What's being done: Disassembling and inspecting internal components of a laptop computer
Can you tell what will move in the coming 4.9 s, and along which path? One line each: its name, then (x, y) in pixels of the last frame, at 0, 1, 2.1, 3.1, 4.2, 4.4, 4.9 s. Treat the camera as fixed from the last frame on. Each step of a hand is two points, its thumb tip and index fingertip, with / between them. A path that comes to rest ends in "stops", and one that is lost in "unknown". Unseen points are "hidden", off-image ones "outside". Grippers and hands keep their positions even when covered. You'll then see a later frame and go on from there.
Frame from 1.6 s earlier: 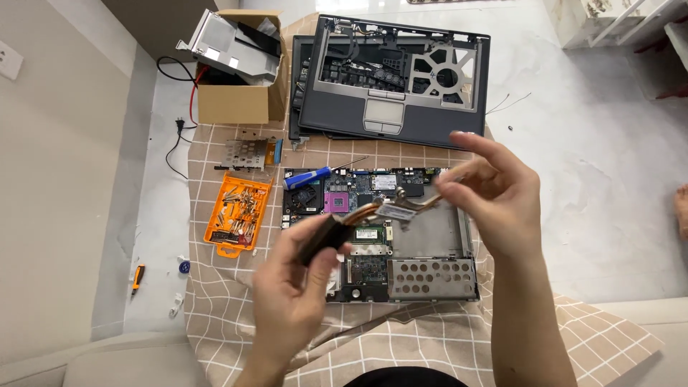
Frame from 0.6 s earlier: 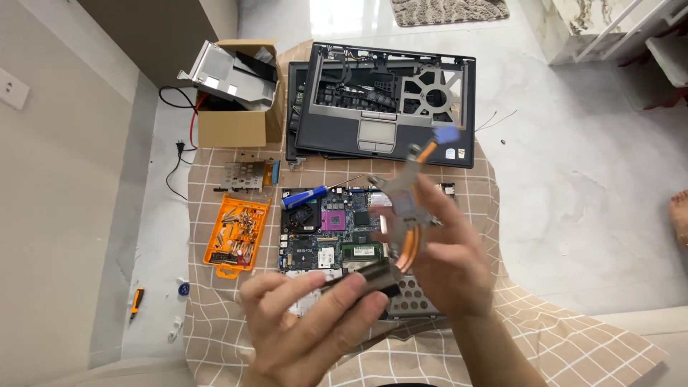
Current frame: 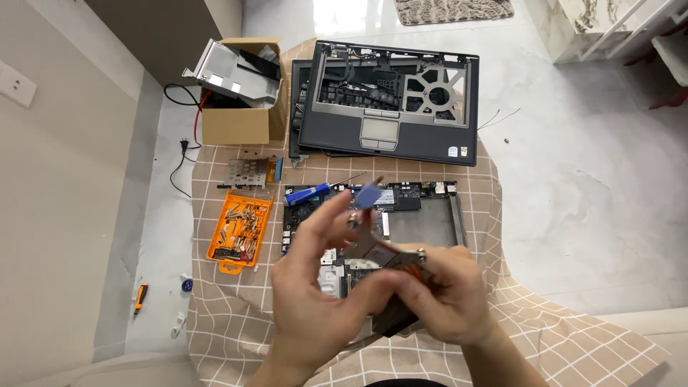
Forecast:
copper heatsink with heat pipe: (389, 258) (366, 269) (377, 202) (471, 214) (404, 194) (401, 199) (475, 168)
left hand: (395, 273)/(343, 197) (355, 274)/(366, 257) (371, 252)/(373, 250) (417, 310)/(399, 274) (414, 322)/(389, 263) (395, 278)/(388, 246) (362, 283)/(352, 278)
right hand: (395, 277)/(380, 254) (413, 293)/(362, 252) (385, 240)/(378, 230) (430, 253)/(408, 212) (407, 270)/(391, 220) (400, 275)/(393, 230) (449, 215)/(451, 196)

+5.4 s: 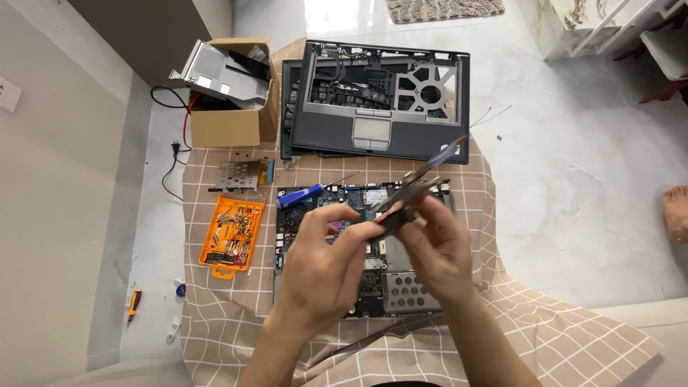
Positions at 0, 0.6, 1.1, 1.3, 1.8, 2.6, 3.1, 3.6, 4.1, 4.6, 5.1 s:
copper heatsink with heat pipe: (414, 191) (406, 212) (416, 197) (413, 201) (417, 199) (562, 161) (635, 72) (472, 95) (425, 88) (373, 100) (352, 101)
blue-handled screwdriver: (308, 192) (318, 187) (339, 208) (338, 210) (308, 203) stops
left hand: (363, 242)/(375, 227) (311, 199)/(312, 184) (327, 220)/(336, 208) (326, 221)/(334, 210) (300, 218)/(303, 205) (297, 221)/(297, 208) stops
right hand: (404, 228)/(399, 200) (387, 193)/(397, 191) (397, 197)/(403, 190) (393, 201)/(401, 191) (397, 198)/(404, 189) (518, 149)/(543, 128) (545, 76)/(624, 43) (439, 124)/(453, 96) (435, 113)/(431, 101) (396, 82)/(393, 82) (349, 93)/(370, 77)

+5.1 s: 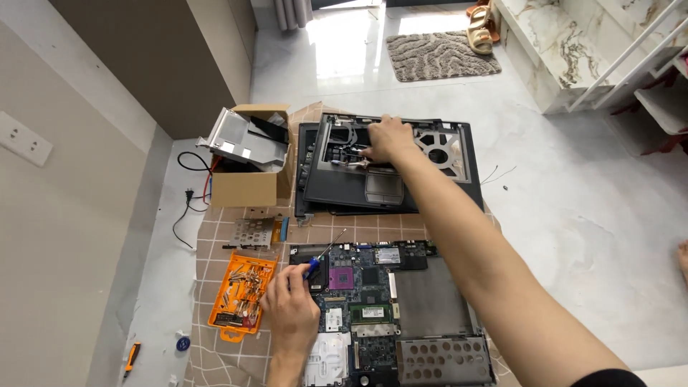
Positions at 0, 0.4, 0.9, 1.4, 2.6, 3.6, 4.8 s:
copper heatsink with heat pipe: (361, 162) (355, 165) (349, 171) (368, 165) (389, 217) (354, 300) (339, 257)
blue-handled screwdriver: (314, 264) (313, 265) (313, 263) (316, 268) (315, 281) stops
left hand: (305, 285)/(306, 267) (306, 285)/(305, 267) (305, 285)/(305, 267) (309, 285)/(310, 266) (347, 284)/(344, 263) (370, 288)/(359, 271) (374, 291)/(370, 268)
right hand: (358, 156)/(378, 142) (368, 143)/(367, 145) (347, 144)/(345, 138) (426, 215)/(438, 171) (384, 252)/(373, 244) (368, 285)/(364, 274) (378, 266)/(367, 254)

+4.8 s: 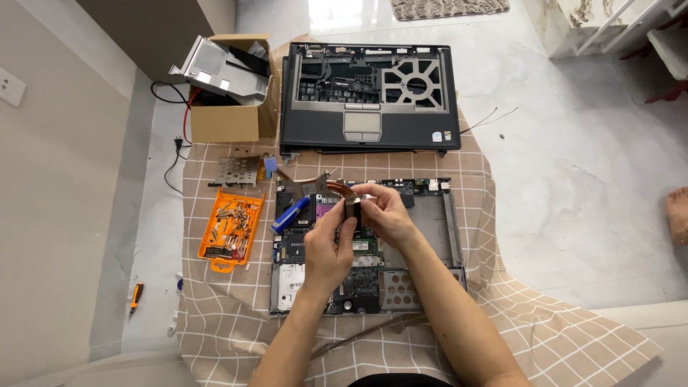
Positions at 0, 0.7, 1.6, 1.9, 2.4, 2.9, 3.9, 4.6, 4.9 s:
copper heatsink with heat pipe: (320, 188) (386, 185) (382, 182) (358, 174) (380, 199) (350, 215) (375, 251) (335, 92) (334, 95)
left hand: (353, 218)/(350, 196) (359, 221)/(359, 206) (349, 220)/(350, 204) (350, 217)/(347, 205) (383, 246)/(365, 220) (350, 229)/(331, 251) (380, 261)/(355, 279) (332, 122)/(314, 115) (327, 114)/(316, 102)
right hand: (362, 200)/(351, 189) (365, 199)/(361, 193) (354, 211)/(347, 196) (372, 202)/(356, 179) (395, 209)/(370, 160) (431, 175)/(378, 164) (440, 177)/(422, 198) (371, 120)/(402, 92) (370, 118)/(401, 91)

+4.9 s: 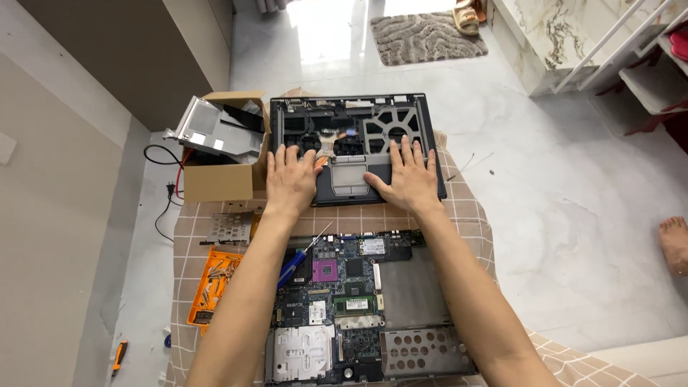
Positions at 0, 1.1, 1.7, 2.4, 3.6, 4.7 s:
blue-handled screwdriver: (296, 260) (293, 263) (278, 279) hidden (282, 296) (282, 296)
laptop base with motherboard: (364, 303) (368, 305) (393, 325) stops
left hand: (321, 169)/(309, 157) (291, 281)/(293, 261) (272, 297)/(279, 278) (290, 246)/(294, 246) (223, 224)/(223, 214) (242, 245)/(214, 215)
right hand: (364, 174)/(392, 145) (341, 258)/(340, 234) (369, 271)/(371, 249) stops

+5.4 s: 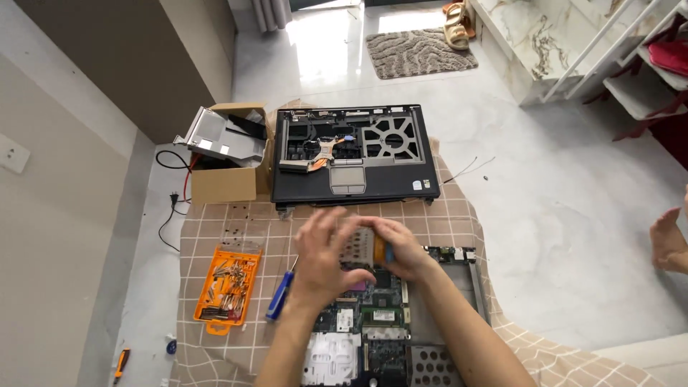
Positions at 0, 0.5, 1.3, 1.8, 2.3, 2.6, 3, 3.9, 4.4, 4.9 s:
perforated metal card cage with ribbon cable: (362, 246) (360, 235) (349, 232) (349, 230) (371, 252) (369, 253) (377, 260) (360, 249) (356, 242) (363, 234)
left hand: (377, 278)/(356, 220) (340, 243)/(338, 233) (326, 245)/(327, 241) (328, 245)/(328, 242) (369, 280)/(369, 252) (365, 279)/(377, 257) (373, 288)/(378, 257) (375, 278)/(351, 230) (371, 272)/(351, 253) (356, 260)/(351, 247)
right hand: (377, 223)/(358, 219) (372, 230)/(367, 212) (376, 224)/(378, 213) (377, 228)/(378, 209) (380, 230)/(391, 210) (384, 225)/(378, 206) (393, 220)/(370, 211) (388, 230)/(380, 212) (377, 227)/(367, 214) (365, 238)/(363, 223)

